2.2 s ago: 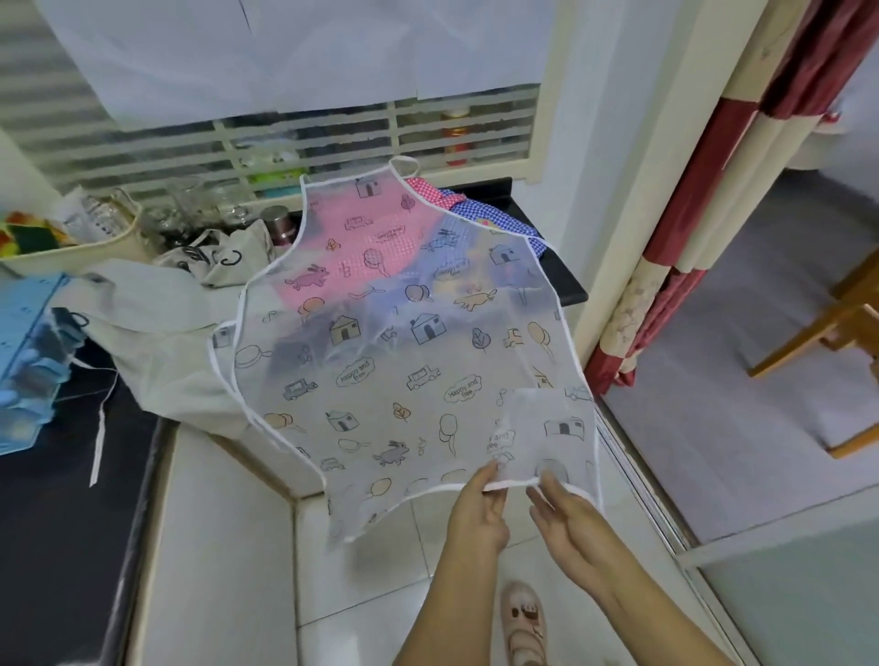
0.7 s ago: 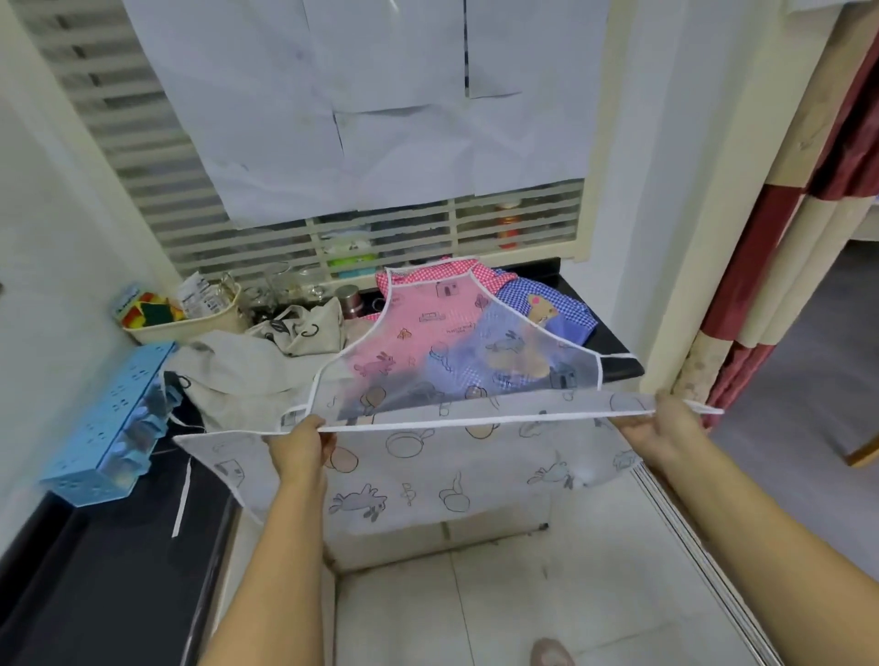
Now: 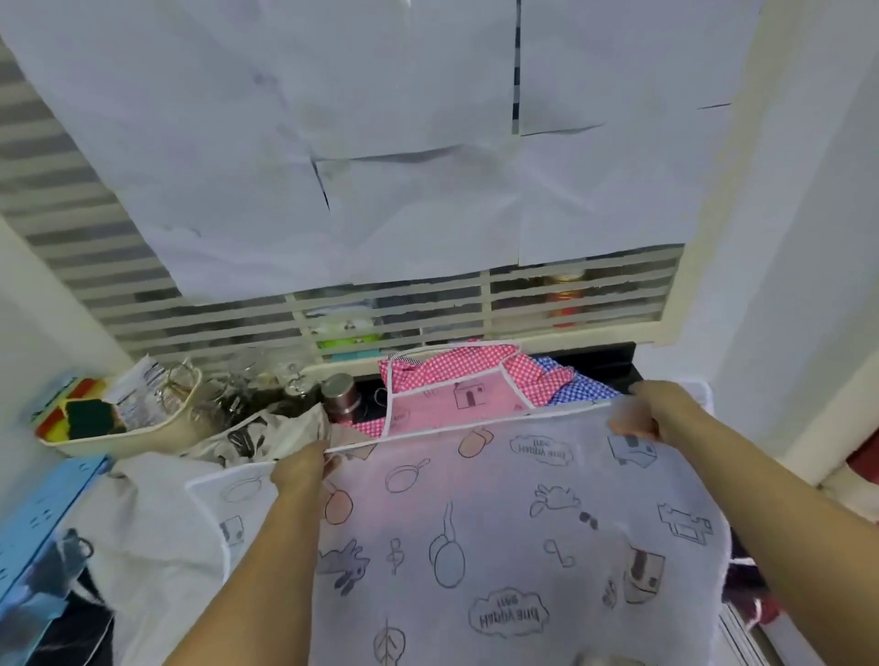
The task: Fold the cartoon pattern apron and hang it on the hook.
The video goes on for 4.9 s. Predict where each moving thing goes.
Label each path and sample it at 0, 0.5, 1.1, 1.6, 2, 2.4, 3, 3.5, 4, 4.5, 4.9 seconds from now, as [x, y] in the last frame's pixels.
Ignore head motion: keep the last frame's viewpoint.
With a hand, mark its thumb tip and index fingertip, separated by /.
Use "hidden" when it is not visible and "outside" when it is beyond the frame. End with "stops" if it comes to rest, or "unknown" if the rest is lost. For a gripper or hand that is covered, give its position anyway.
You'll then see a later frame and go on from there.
translucent white cartoon pattern apron: [494, 542] [470, 515] [468, 509] [470, 532] [461, 542] [490, 535] [518, 537] [533, 530] [520, 516] [507, 519] [509, 533]
left hand: [323, 443]/[324, 450] [492, 459]/[448, 432] [489, 478]/[437, 450] [487, 472]/[479, 472] [563, 568]/[553, 605] [454, 569]/[484, 601] [446, 603]/[459, 616] [516, 600]/[527, 612] outside outside outside
right hand: [638, 397]/[634, 414] [520, 399]/[526, 374] [602, 480]/[613, 474] [681, 649]/[711, 663] [681, 566]/[687, 571] [743, 545]/[753, 552] [780, 478]/[774, 492] [685, 601]/[658, 622] [568, 601]/[557, 602] [605, 557]/[608, 557] [642, 594]/[629, 614]

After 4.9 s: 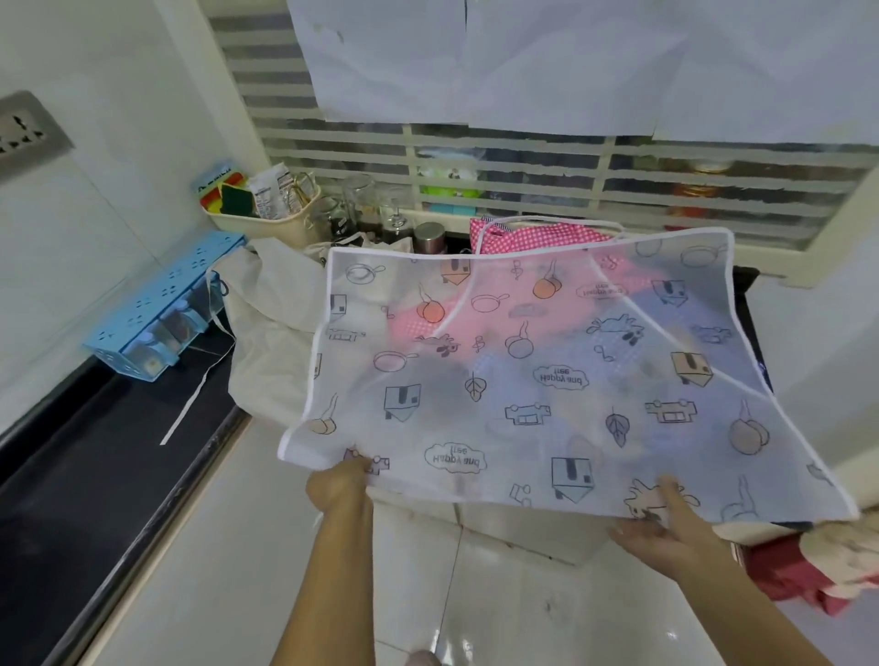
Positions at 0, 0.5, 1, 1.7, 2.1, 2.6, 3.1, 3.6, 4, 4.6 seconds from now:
translucent white cartoon pattern apron: [543, 378] [532, 365] [526, 360] [519, 364] [517, 345] [529, 337] [525, 329] [528, 334] [532, 337] [532, 367]
left hand: [373, 455]/[366, 460] [351, 450]/[342, 434] [333, 434]/[336, 417] [450, 351]/[442, 315] [479, 272]/[478, 256] [496, 270]/[495, 271] [499, 242]/[502, 243] [483, 317]/[465, 293] [471, 371]/[463, 357] [389, 484]/[444, 416]

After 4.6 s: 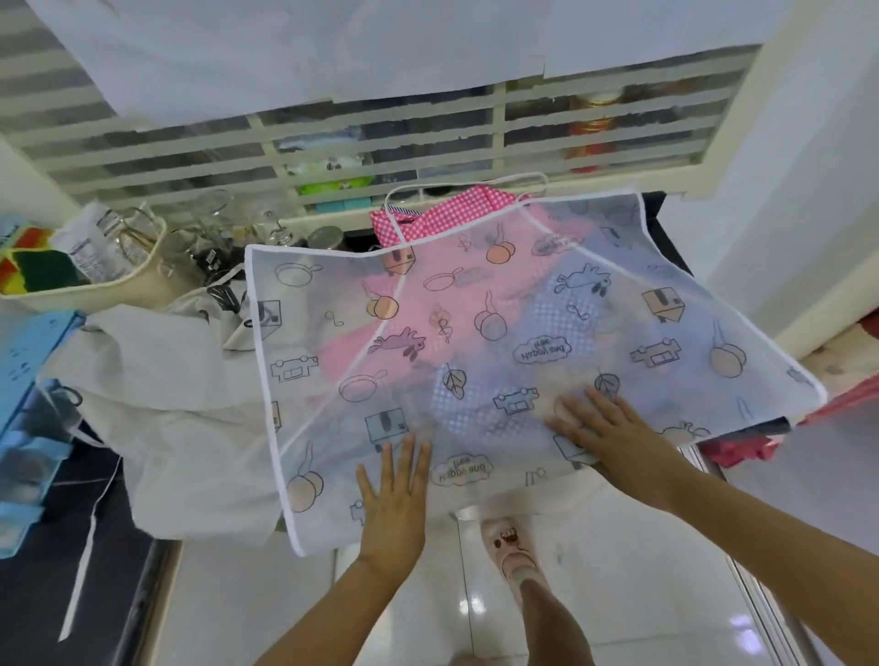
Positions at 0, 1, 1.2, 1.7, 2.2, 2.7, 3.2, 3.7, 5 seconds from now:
translucent white cartoon pattern apron: [494, 364] [464, 425] [441, 409] [445, 354] [450, 354] [448, 392] [456, 429] [483, 470] [474, 402]
left hand: [385, 554]/[418, 451] [217, 502]/[216, 493] [186, 414]/[181, 417] [244, 340]/[230, 344] [356, 270]/[347, 242] [455, 327]/[448, 283] [482, 426]/[479, 361] [481, 457]/[514, 425] [491, 323]/[481, 346]
right hand: [608, 472]/[547, 408] [678, 449]/[667, 440] [657, 373]/[664, 360] [573, 293]/[568, 294] [549, 295]/[544, 305] [565, 359]/[581, 365] [604, 442]/[612, 430] [607, 522]/[614, 505] [523, 306]/[524, 315]

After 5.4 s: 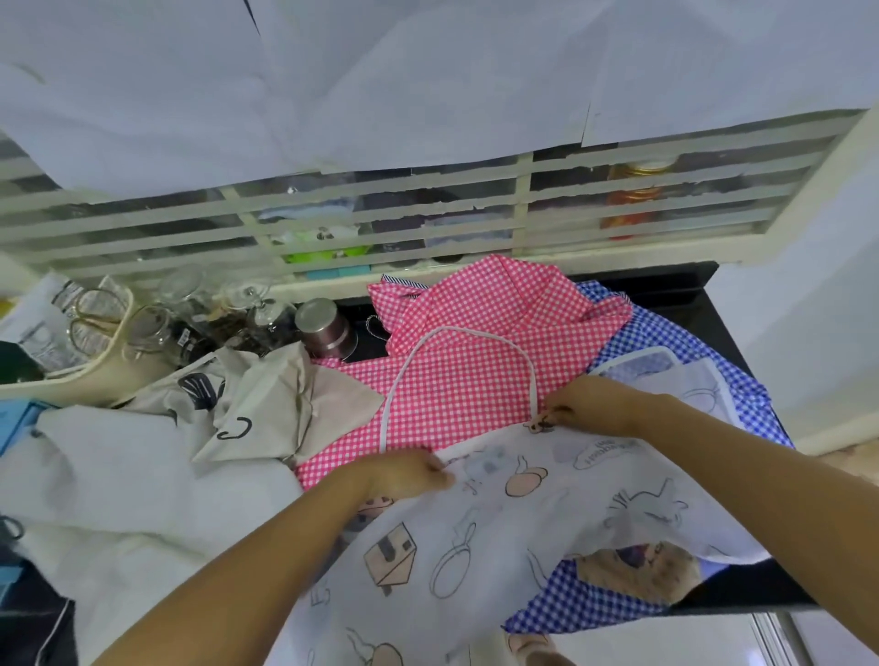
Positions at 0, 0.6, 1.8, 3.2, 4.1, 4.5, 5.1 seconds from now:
translucent white cartoon pattern apron: [481, 522] [491, 513] [516, 516] [548, 438] [506, 467] [490, 501] [495, 501]
left hand: [454, 472]/[442, 486] [497, 444]/[487, 458] [476, 448]/[488, 460] [515, 350]/[513, 369] [430, 479]/[400, 484] [411, 574]/[396, 578] [403, 566]/[410, 557]
right hand: [544, 411]/[542, 413] [571, 385]/[566, 381] [753, 462]/[757, 484] [699, 370]/[684, 395] [541, 462]/[548, 453] [469, 638]/[550, 566] outside

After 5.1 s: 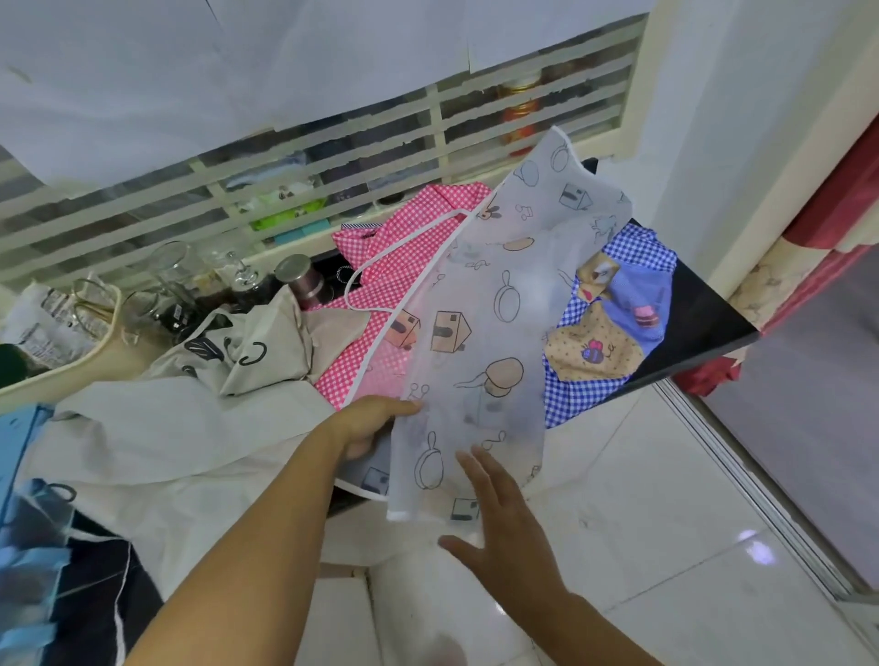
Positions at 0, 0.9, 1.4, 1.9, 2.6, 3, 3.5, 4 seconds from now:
translucent white cartoon pattern apron: [481, 336] [479, 350] [510, 377] [488, 344] [498, 331] [499, 334] [465, 325] [454, 322]
left hand: [425, 406]/[429, 406] [464, 382]/[479, 371] [554, 384]/[549, 348] [468, 275]/[541, 309] [511, 298]/[522, 316] [496, 311]/[497, 316] [434, 280]/[428, 294] [427, 311]/[413, 313]
right hand: [432, 540]/[458, 451] [530, 403]/[540, 409] [596, 426]/[574, 397] [496, 364]/[547, 317] [526, 336]/[553, 351] [534, 332]/[542, 346] [465, 343]/[499, 352] [462, 378]/[477, 391]

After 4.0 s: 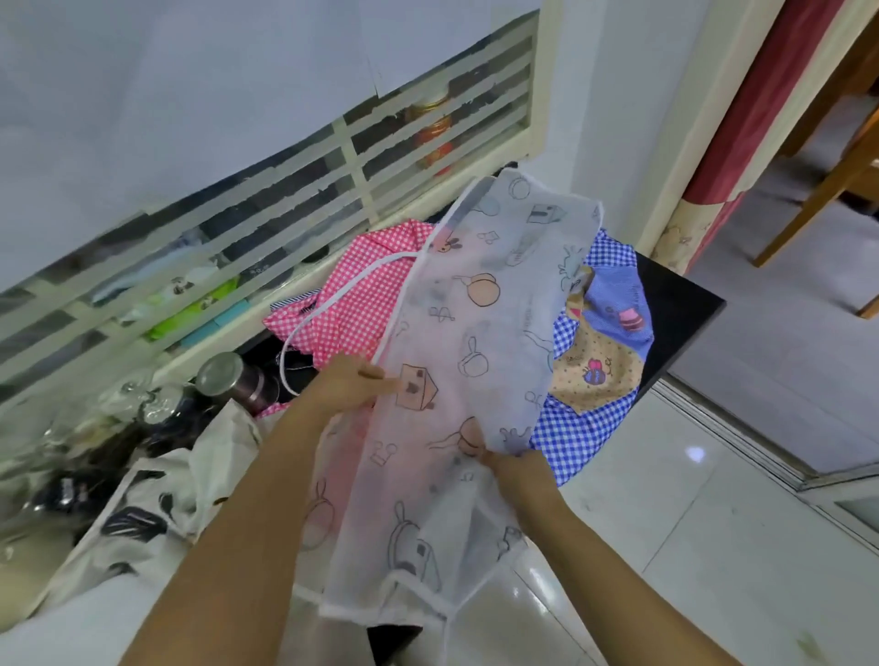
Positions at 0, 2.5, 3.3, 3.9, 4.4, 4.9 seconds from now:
translucent white cartoon pattern apron: [446, 384] [485, 430] [487, 437] [405, 445] [414, 417] [417, 405]
left hand: [414, 383]/[394, 387] [422, 498]/[440, 490] [426, 541]/[441, 539] [295, 534]/[318, 504] [254, 461]/[247, 392] [303, 429]/[273, 424]
right hand: [478, 445]/[496, 454] [563, 621]/[532, 607] [509, 542]/[493, 519] [481, 451]/[455, 435] [585, 391]/[621, 390] [520, 301]/[505, 290]

